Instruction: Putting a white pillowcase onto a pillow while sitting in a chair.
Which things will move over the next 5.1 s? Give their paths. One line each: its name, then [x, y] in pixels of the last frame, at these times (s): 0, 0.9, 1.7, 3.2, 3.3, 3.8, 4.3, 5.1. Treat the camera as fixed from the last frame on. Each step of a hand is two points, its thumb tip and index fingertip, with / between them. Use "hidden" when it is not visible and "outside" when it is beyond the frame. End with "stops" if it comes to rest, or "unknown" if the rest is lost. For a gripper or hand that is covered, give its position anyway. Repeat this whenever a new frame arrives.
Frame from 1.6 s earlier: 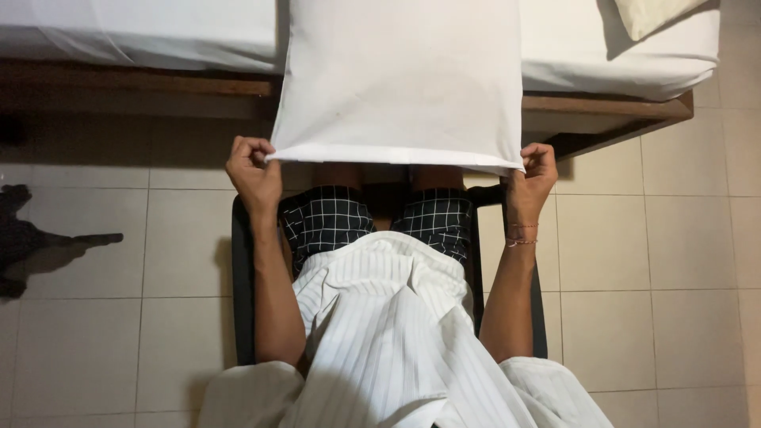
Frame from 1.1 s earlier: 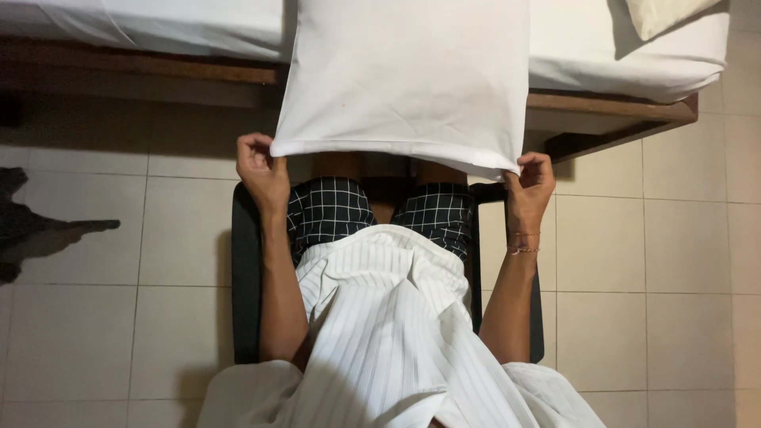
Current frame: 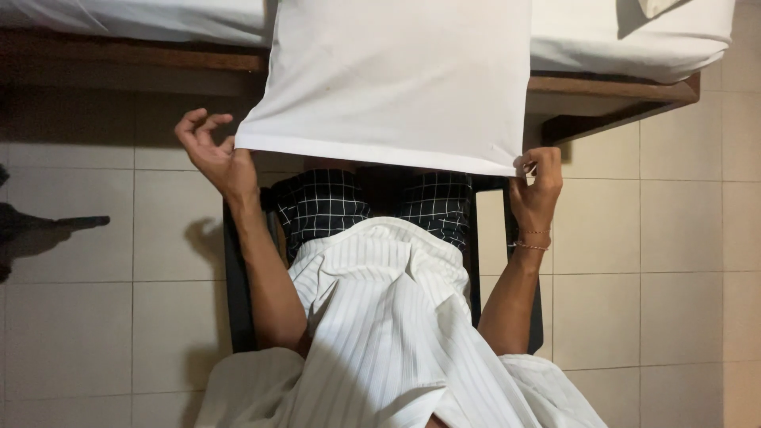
left hand: [250, 128]/[213, 113] [239, 147]/[217, 141] [280, 140]/[289, 136] [289, 148]/[284, 129] [284, 146]/[275, 132] [269, 148]/[273, 140] [276, 163]/[299, 149] [288, 156]/[303, 153]
right hand: [521, 171]/[523, 162] [536, 173]/[543, 167] [431, 162]/[456, 146] [355, 127]/[357, 108] [330, 166]/[334, 144] [337, 148]/[338, 142] [315, 159]/[308, 147] [342, 160]/[316, 150]

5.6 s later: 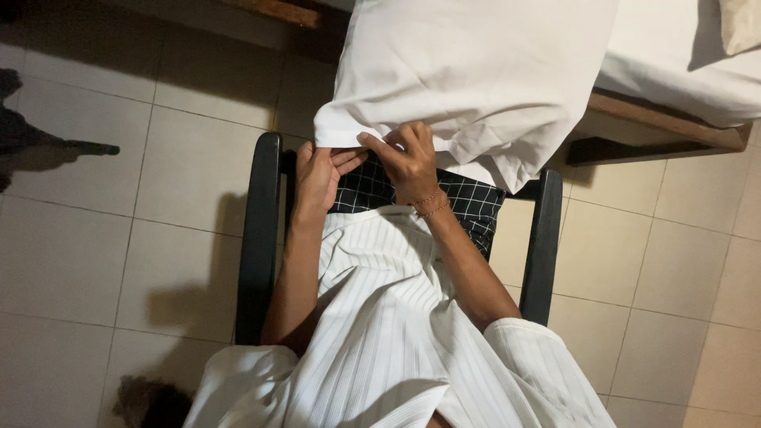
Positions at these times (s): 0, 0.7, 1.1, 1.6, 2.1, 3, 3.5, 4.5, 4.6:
left hand: [328, 132]/[343, 131] [354, 137]/[346, 126] [358, 135]/[351, 135] [368, 137]/[355, 129] [350, 134]/[344, 131] [349, 139]/[344, 124] [416, 144]/[412, 148] [412, 157]/[399, 140] [413, 155]/[398, 140]
right hand: [378, 150]/[363, 133] [373, 167]/[361, 138] [373, 185]/[370, 182] [414, 162]/[403, 163] [432, 168]/[435, 164] [436, 151]/[433, 157] [438, 151]/[427, 153] [447, 150]/[426, 168] [444, 148]/[424, 164]

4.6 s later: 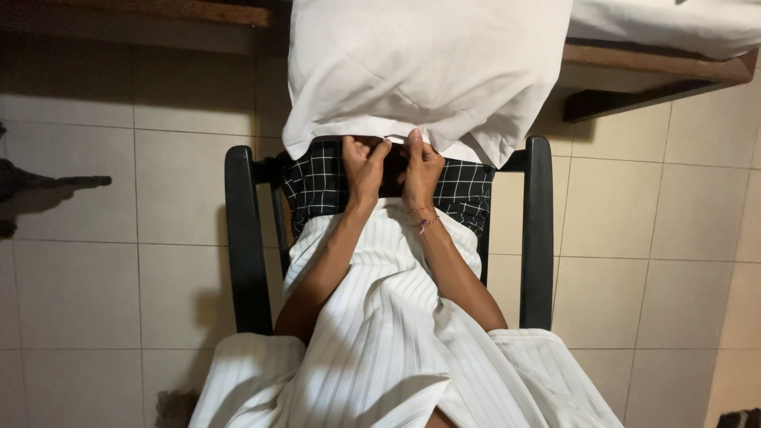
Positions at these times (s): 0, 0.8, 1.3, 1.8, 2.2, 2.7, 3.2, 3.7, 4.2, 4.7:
pillow in white pillowcase: [427, 50] [426, 52] [427, 52] [428, 52] [426, 55] [429, 59] [417, 62] [416, 63] [431, 64] [431, 58]
left hand: [388, 141]/[371, 128] [390, 136]/[386, 127] [395, 142]/[390, 131] [402, 133]/[380, 115] [399, 137]/[375, 117] [401, 133]/[383, 113] [445, 162]/[435, 167] [453, 156]/[456, 146] [464, 161]/[466, 162] [473, 152]/[471, 144]
right hand: [417, 130]/[401, 150] [416, 129]/[412, 136] [416, 131]/[416, 133] [408, 136]/[423, 129] [408, 140]/[418, 129] [436, 146]/[441, 138] [476, 144]/[475, 152] [503, 152]/[499, 154] [497, 150]/[499, 156] [499, 143]/[508, 146]

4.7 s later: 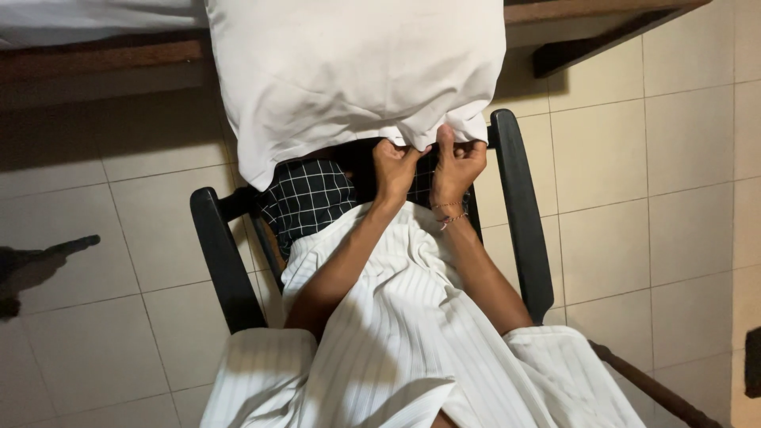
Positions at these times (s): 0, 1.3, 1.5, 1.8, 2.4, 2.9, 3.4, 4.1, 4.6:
pillow in white pillowcase: [358, 55] [356, 56] [356, 53] [358, 55] [355, 52] [353, 52] [348, 52] outside outside
left hand: [424, 139]/[421, 131] [425, 126]/[419, 122] [427, 125]/[421, 121] [426, 128]/[420, 127] [432, 127]/[429, 133] [328, 137]/[323, 127] [216, 166]/[226, 158] [138, 117]/[135, 100] outside
right hand: [445, 126]/[455, 126] [441, 128]/[452, 129] [438, 131]/[429, 132] [442, 127]/[431, 132] [432, 130]/[436, 121] [483, 119]/[460, 131] [488, 122]/[470, 129] outside outside/[417, 37]

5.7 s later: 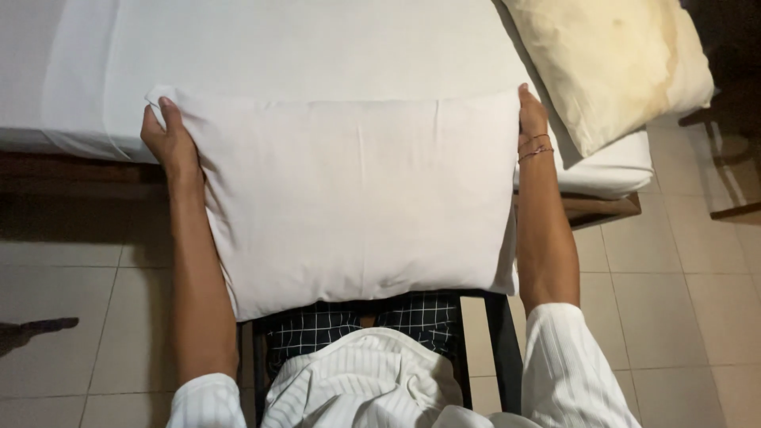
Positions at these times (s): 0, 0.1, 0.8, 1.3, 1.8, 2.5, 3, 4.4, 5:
pillow in white pillowcase: [359, 197] [363, 193] [383, 158] [385, 160] [382, 158] [386, 174] [384, 160] [386, 170] [388, 178]
left hand: [160, 97]/[172, 99] [159, 88]/[166, 97] [380, 138]/[340, 77] [351, 147]/[316, 112] [299, 90]/[260, 67] [365, 150]/[349, 122] [404, 129]/[377, 95] [281, 76]/[257, 60] [374, 213]/[352, 184]
right hand: [522, 82]/[502, 88] [537, 78]/[520, 82] [477, 133]/[477, 117] [408, 157]/[423, 121] [494, 99]/[509, 86] [472, 154]/[478, 143] [393, 136]/[400, 105] [532, 109]/[554, 100] [380, 225]/[383, 200]

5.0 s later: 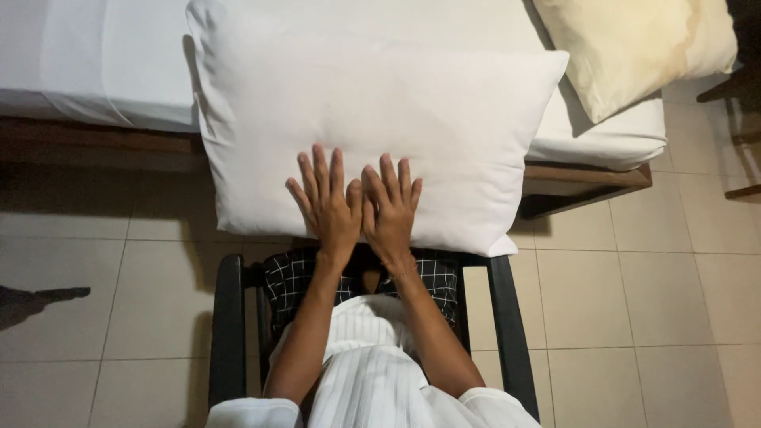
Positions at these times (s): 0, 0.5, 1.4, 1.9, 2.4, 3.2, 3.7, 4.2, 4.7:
pillow in white pillowcase: [373, 143] [374, 139] [375, 141] [370, 135] [373, 133] [367, 142] [369, 126] [368, 133] [377, 149]
left hand: [358, 180]/[335, 150] [331, 158]/[283, 131] [230, 149]/[208, 139] [220, 178]/[210, 173] [222, 178]/[203, 174] [376, 181]/[368, 151] [324, 104]/[283, 71] [264, 76]/[223, 54] [228, 83]/[218, 90]
right hand: [366, 194]/[368, 166] [426, 166]/[462, 139] [523, 159]/[516, 152] [527, 144]/[515, 139] [484, 199]/[514, 191] [390, 187]/[386, 158] [433, 109]/[462, 77] [496, 79]/[526, 68] [522, 104]/[526, 116]

